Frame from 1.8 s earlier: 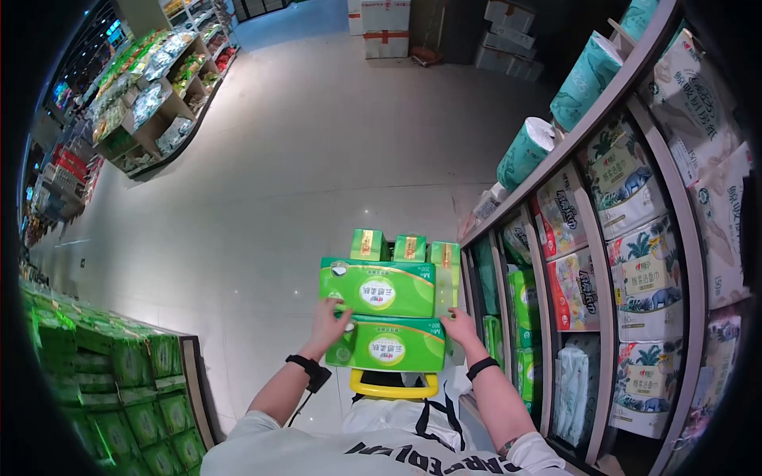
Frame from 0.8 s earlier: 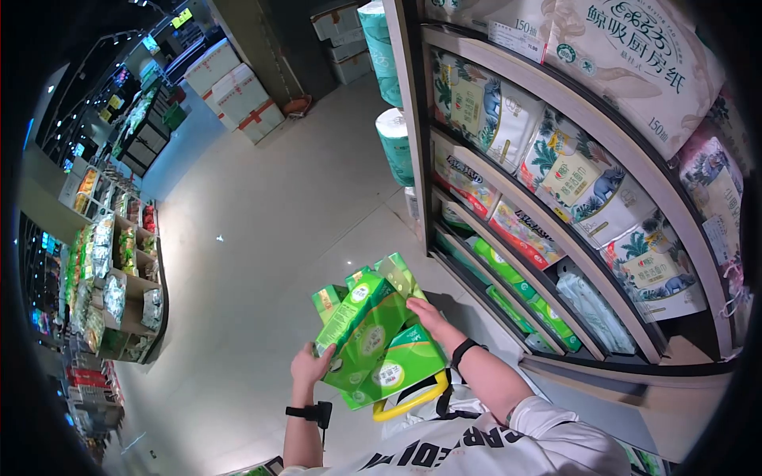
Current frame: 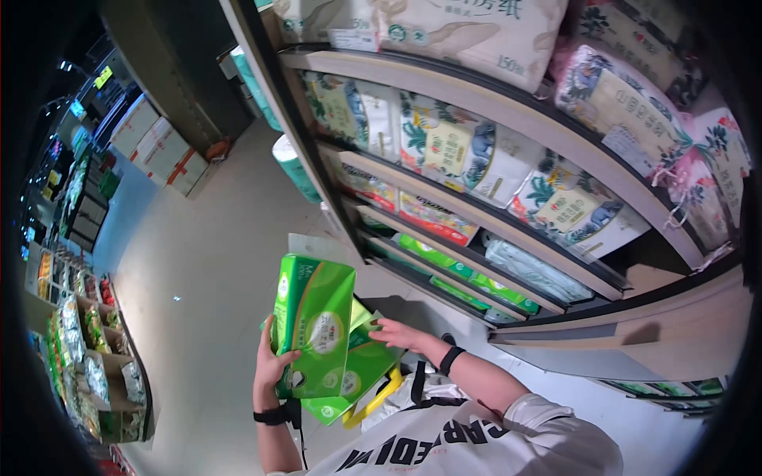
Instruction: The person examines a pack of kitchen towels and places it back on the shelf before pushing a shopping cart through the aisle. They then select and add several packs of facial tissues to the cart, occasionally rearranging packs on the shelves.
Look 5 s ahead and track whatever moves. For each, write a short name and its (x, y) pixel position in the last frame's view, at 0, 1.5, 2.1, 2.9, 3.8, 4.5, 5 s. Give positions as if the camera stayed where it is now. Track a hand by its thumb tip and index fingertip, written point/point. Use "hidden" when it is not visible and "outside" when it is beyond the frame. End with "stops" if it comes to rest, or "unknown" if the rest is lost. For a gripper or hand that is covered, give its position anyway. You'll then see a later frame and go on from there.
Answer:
shopping cart with yellow handle: (351, 375) (344, 348) (348, 354) (348, 353) (344, 360) stops
green tissue pack with white oval label: (314, 325) (492, 295) (516, 300) (501, 295) (509, 292) stops
green tissue pack with white oval label: (355, 375) (355, 375) (355, 375) (355, 375) (347, 376) (354, 375) (333, 308)
left hand: (298, 355)/(273, 315) (388, 394)/(376, 382) (397, 395)/(378, 388) (398, 392)/(378, 389) (372, 389)/(368, 387) (303, 390)/(302, 386) (312, 371)/(304, 355)
right hand: (370, 335)/(371, 325) (498, 312)/(501, 287) (523, 299)/(530, 302) (530, 303)/(536, 296) (497, 333)/(511, 318) (374, 345)/(387, 344) (317, 334)/(334, 285)

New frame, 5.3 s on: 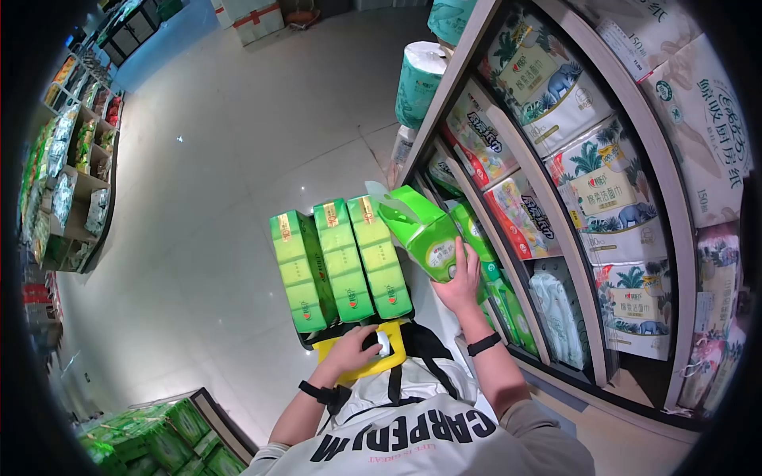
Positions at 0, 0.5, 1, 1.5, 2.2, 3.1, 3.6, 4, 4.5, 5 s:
shopping cart with yellow handle: (349, 300) (348, 297) (348, 298) (349, 301) (349, 300) (350, 313) (353, 369) (330, 405) (319, 411) (371, 427)
green tissue pack with white oval label: (425, 232) (462, 230) (470, 229) (473, 237) (479, 252) stops
large green tissue multipack: (300, 271) (300, 271) (300, 271) (300, 271) (300, 271) (303, 293) (316, 334) (326, 363) (354, 376) (418, 397)
large green tissue multipack: (343, 259) (343, 259) (343, 259) (343, 259) (343, 259) (348, 284) (366, 345) (361, 396) (356, 415) (392, 426)
large green tissue multipack: (381, 257) (381, 257) (381, 257) (381, 257) (381, 257) (386, 289) (401, 365) (382, 427) (352, 445) (372, 450)
left hand: (380, 348)/(374, 328) (359, 369)/(350, 365) (357, 368)/(347, 367) (358, 367)/(347, 366) (359, 365)/(349, 367) (365, 388)/(348, 377) (342, 435)/(329, 423) (292, 457)/(289, 444) (268, 438)/(263, 427) (340, 443)/(345, 438)
right hand: (435, 273)/(459, 237) (463, 255)/(465, 228) (484, 251)/(495, 250) (491, 254)/(503, 252) (436, 300)/(441, 282) (386, 360)/(389, 363) (369, 427)/(371, 424) (301, 466)/(316, 460) (252, 441)/(263, 434) (312, 454)/(315, 443)

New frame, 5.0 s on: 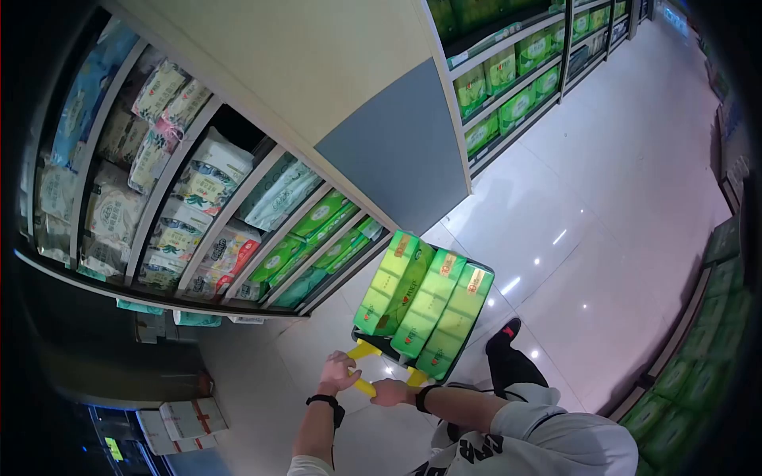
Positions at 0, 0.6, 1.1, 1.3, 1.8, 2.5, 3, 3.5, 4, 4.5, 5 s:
shopping cart with yellow handle: (411, 331) (462, 267) (509, 216) (524, 189) (559, 144) (579, 121) (586, 110) (590, 108) (593, 111) (595, 106) (598, 104)
large green tissue multipack: (391, 286) (456, 222) (502, 163) (519, 143) (550, 103) (570, 82) (580, 73) (583, 70) (580, 80) (583, 75) (589, 43)
large green tissue multipack: (429, 303) (493, 243) (537, 178) (552, 152) (578, 108) (595, 87) (604, 78) (606, 72) (604, 66) (608, 59) (606, 53)
large green tissue multipack: (457, 321) (513, 267) (558, 200) (572, 172) (596, 123) (612, 99) (619, 88) (621, 83) (619, 77) (621, 68) (619, 63)
left hand: (358, 374)/(353, 369) (409, 283)/(402, 278) (470, 207)/(461, 205) (496, 175)/(490, 171) (547, 122)/(541, 122) (573, 99)/(568, 98) (586, 86)/(582, 91) (595, 92)/(588, 89) (583, 87)/(567, 75) (582, 79)/(569, 63) (582, 34)/(576, 24)
right hand: (373, 400)/(376, 394) (415, 318)/(416, 318) (482, 237)/(488, 236) (506, 204)/(513, 201) (563, 143)/(565, 149) (592, 113)/(593, 114) (603, 103)/(602, 104) (601, 89)/(603, 94) (605, 92)/(606, 95) (610, 85)/(610, 87) (606, 79)/(608, 84)

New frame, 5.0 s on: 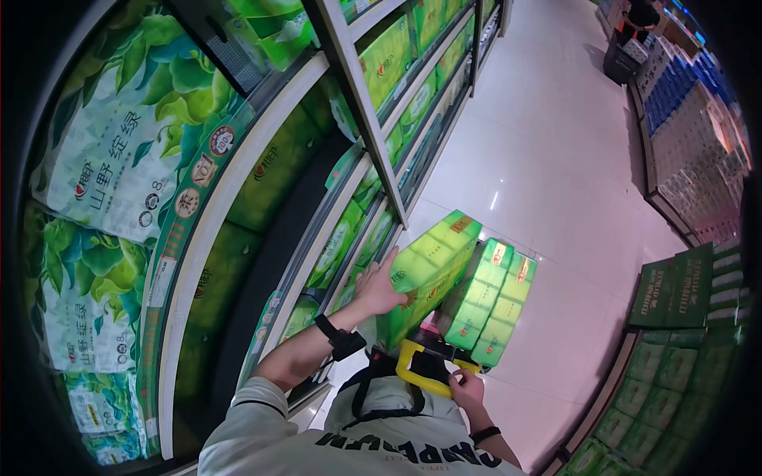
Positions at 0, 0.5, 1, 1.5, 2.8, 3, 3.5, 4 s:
shopping cart with yellow handle: (455, 331) (454, 290) (440, 301) stops
large green tissue multipack: (429, 274) (324, 366) (245, 372) (211, 371) (214, 395) stops
large green tissue multipack: (479, 294) (479, 294) (479, 294) (479, 294) (451, 295) (467, 290) stops
left hand: (402, 302)/(395, 248) (312, 431)/(340, 426) (239, 435)/(240, 431) (192, 423)/(178, 418) (324, 416)/(326, 416) (340, 436)/(339, 433) (328, 408)/(328, 404) (342, 437)/(345, 435)
right hand: (451, 378)/(455, 378) (436, 293)/(421, 289) (260, 304)/(247, 293) (210, 306)/(214, 307) (426, 339)/(440, 325) (458, 319)/(477, 312) (454, 295)/(491, 289) (473, 289)/(500, 277)

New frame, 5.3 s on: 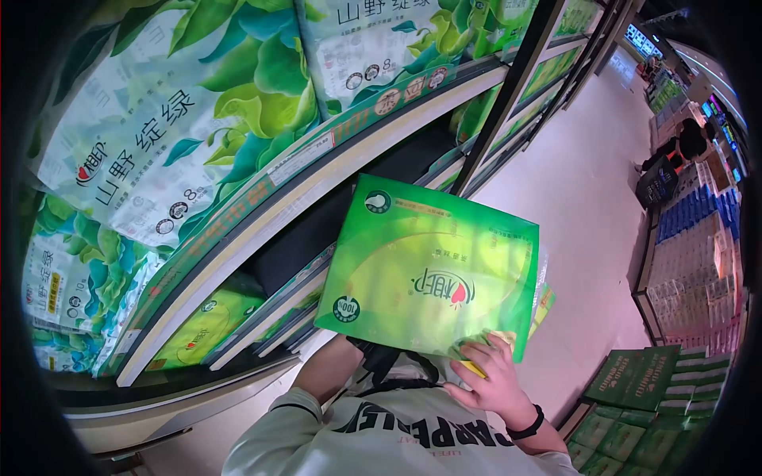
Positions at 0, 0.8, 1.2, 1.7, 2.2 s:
large green tissue multipack: (431, 271) (503, 270) (460, 274) (317, 262) (326, 214)
left hand: (409, 282)/(430, 285) (442, 301)/(438, 267) (428, 337)/(416, 273) (344, 287)/(375, 259) (337, 235)/(324, 189)
right hand: (450, 383)/(449, 361) (547, 282)/(532, 267) (497, 277)/(485, 250) (392, 226)/(379, 216) (389, 212)/(387, 205)

